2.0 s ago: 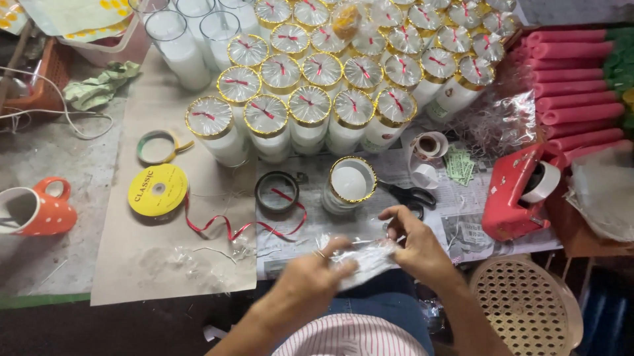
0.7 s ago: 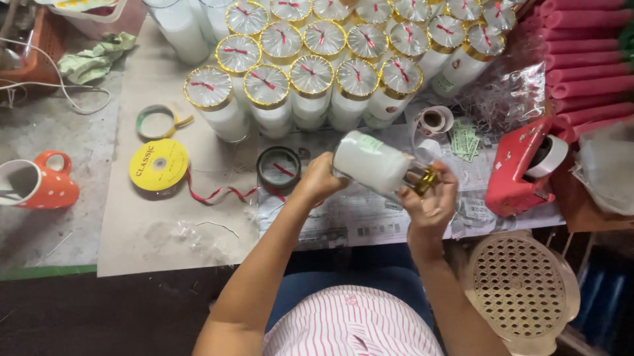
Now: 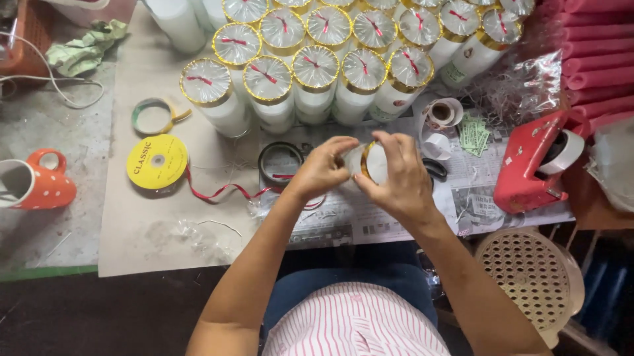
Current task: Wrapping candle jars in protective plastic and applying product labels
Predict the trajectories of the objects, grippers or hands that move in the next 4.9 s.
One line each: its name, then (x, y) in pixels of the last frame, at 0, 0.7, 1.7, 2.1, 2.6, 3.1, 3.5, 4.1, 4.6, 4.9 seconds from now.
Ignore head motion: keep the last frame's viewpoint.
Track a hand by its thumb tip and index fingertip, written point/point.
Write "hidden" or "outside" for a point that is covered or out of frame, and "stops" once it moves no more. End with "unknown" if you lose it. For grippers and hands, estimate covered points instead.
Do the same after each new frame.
white candle jar with gold rim: (365, 163) (360, 159) (363, 160) (363, 160) (363, 160) (363, 160) (363, 160) (363, 160) (380, 170) (385, 180)
clear plastic sleeve: (347, 163) (346, 174) (370, 152) (369, 140) (369, 143) (384, 143) (413, 148) (378, 140) (398, 160) (424, 178)
loose red ribbon: (230, 188) (232, 187) (244, 175) stops
left hand: (343, 175)/(360, 146) (219, 186)/(219, 186) (340, 145)/(341, 143) (336, 109)/(337, 106) (344, 157)/(355, 130) (324, 86)/(324, 97) (420, 180)/(392, 146) (322, 121)/(316, 130) (401, 142)/(381, 144) (409, 119)/(394, 135)
right hand: (356, 180)/(374, 134) (350, 170)/(360, 116) (404, 141)/(401, 138) (417, 132)/(413, 129) (422, 162)/(379, 123) (435, 131)/(461, 135) (446, 171)/(445, 161) (418, 213)/(413, 210) (418, 222)/(413, 220) (393, 232)/(400, 201)

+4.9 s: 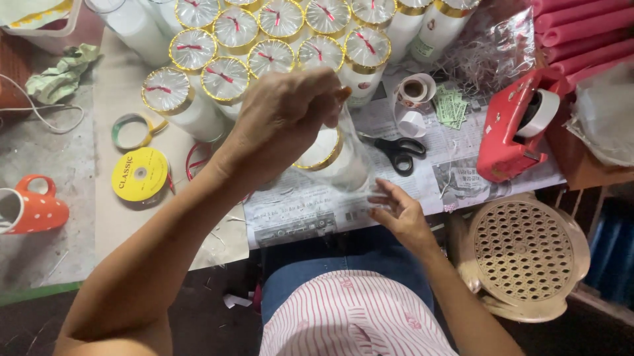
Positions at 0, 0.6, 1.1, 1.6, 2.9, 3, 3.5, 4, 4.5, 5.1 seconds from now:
white candle jar with gold rim: (332, 158) (342, 164) (341, 168) (339, 165) (341, 165) (340, 166) (342, 169) (341, 173) (340, 173) (339, 165)
clear plastic sleeve: (342, 148) (322, 164) (319, 169) (319, 167) (327, 165) (326, 167) (328, 170) (328, 173) (331, 173) (331, 166)
left hand: (338, 93)/(327, 112) (248, 135)/(258, 151) (277, 193)/(266, 167) (261, 158)/(260, 162) (316, 176)/(312, 160) (314, 172)/(311, 162) (314, 170)/(306, 171) (311, 164)/(301, 169) (305, 171)/(319, 165) (309, 192)/(314, 157)
right hand: (371, 211)/(378, 180) (408, 150)/(404, 153) (404, 155)/(395, 153) (405, 154)/(400, 151) (370, 163)/(365, 148) (369, 162)/(368, 150) (371, 163)/(374, 161) (369, 161)/(375, 159) (389, 153)/(393, 162) (556, 148)/(555, 152)

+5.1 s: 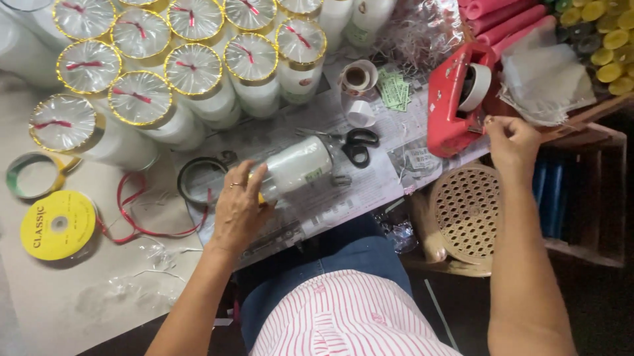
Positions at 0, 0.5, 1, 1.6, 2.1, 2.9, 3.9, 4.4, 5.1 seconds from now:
white candle jar with gold rim: (292, 169) (291, 165) (290, 167) (292, 166) (289, 165) (292, 167) (287, 166) (285, 169) (306, 163)
clear plastic sleeve: (284, 172) (283, 168) (282, 171) (282, 171) (280, 170) (285, 170) (274, 175) (273, 176) (304, 164)
left hand: (266, 203)/(264, 167) (266, 199)/(262, 164) (266, 200)/(263, 166) (267, 201)/(265, 166) (266, 198)/(259, 166) (270, 196)/(257, 169) (274, 200)/(247, 166) (271, 197)/(228, 163) (308, 167)/(293, 139)
right hand: (490, 118)/(490, 121) (489, 119)/(490, 116) (394, 154)/(395, 152) (308, 149)/(309, 138) (361, 116)/(362, 110) (487, 133)/(489, 131) (261, 181)/(263, 169) (251, 155)/(249, 140) (298, 186)/(302, 185)

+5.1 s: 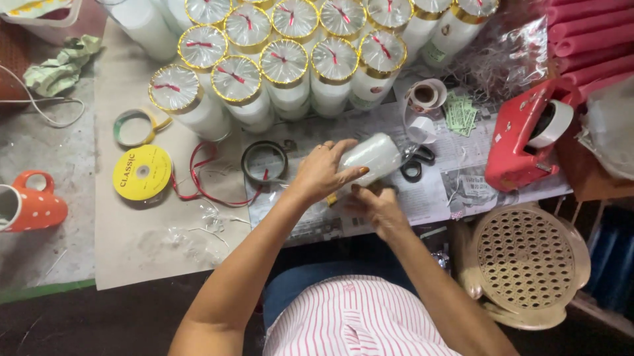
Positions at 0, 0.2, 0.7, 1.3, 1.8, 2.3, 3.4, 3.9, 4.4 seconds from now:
white candle jar with gold rim: (363, 165) (370, 151) (348, 158) (343, 162) (340, 159) (348, 156) stops
clear plastic sleeve: (361, 166) (374, 147) (349, 153) (345, 152) (342, 154) (349, 152) stops
left hand: (364, 169)/(355, 142) (359, 178)/(351, 131) (344, 191)/(320, 132) (355, 142)/(353, 133) (355, 159)/(354, 135) (352, 156)/(351, 141) (352, 152)/(346, 143) (349, 149)/(347, 143) (343, 149)/(342, 149)
right hand: (350, 185)/(353, 185) (348, 182)/(365, 154) (339, 191)/(370, 141) (346, 169)/(345, 160) (356, 150)/(348, 151) (558, 149)/(557, 154) (416, 166)/(411, 159) (355, 159)/(361, 152) (347, 134)/(358, 116)

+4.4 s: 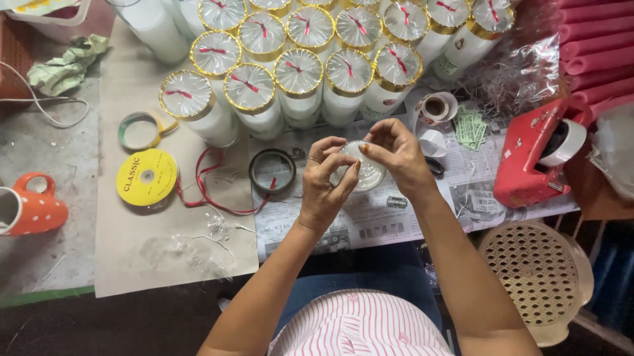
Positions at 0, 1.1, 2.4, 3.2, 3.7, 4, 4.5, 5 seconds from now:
white candle jar with gold rim: (362, 168) (363, 172) (358, 175) (368, 188) (365, 173) (361, 180) (362, 189) (360, 186)
clear plastic sleeve: (362, 165) (364, 169) (358, 172) (358, 188) (363, 153) (366, 168) (368, 166) (368, 179)
left hand: (358, 164)/(356, 164) (359, 165)/(357, 166) (331, 155)/(340, 137) (333, 199)/(370, 213) (387, 204)/(354, 154) (373, 212)/(346, 160) (366, 161)/(362, 167) (373, 177)/(373, 174)
right hand: (361, 148)/(371, 130) (567, 194)/(568, 193) (357, 176)/(361, 165) (379, 148)/(360, 156) (376, 209)/(400, 154) (402, 143)/(403, 148) (343, 201)/(342, 155) (333, 181)/(345, 165)

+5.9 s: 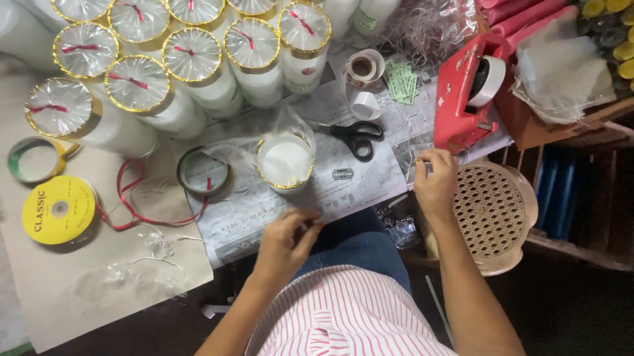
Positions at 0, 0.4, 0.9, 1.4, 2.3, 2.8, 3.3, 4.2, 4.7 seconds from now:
white candle jar with gold rim: (285, 164) (285, 164) (285, 164) (285, 164) (285, 164) (283, 171) (294, 176) (292, 168) (291, 159)
clear plastic sleeve: (275, 150) (275, 150) (275, 150) (275, 150) (275, 150) (283, 155) (276, 126) (285, 160) (305, 150)
white twist tie: (410, 160) (411, 151) (387, 193) hidden hidden hidden hidden (293, 105) (289, 105)
left hand: (322, 227)/(320, 217) (372, 228)/(377, 219) (383, 198)/(381, 188) (355, 194)/(359, 192) (331, 210)/(333, 200) (301, 173)/(285, 138) (295, 148)/(305, 145) (298, 154)/(299, 151) (300, 150)/(295, 154)
right hand: (417, 163)/(418, 161) (411, 160)/(418, 156) (396, 195)/(392, 193) (397, 199)/(388, 188) (365, 185)/(349, 214) (285, 181)/(286, 132) (288, 165)/(289, 160) (298, 153)/(297, 150) (309, 102)/(312, 136)

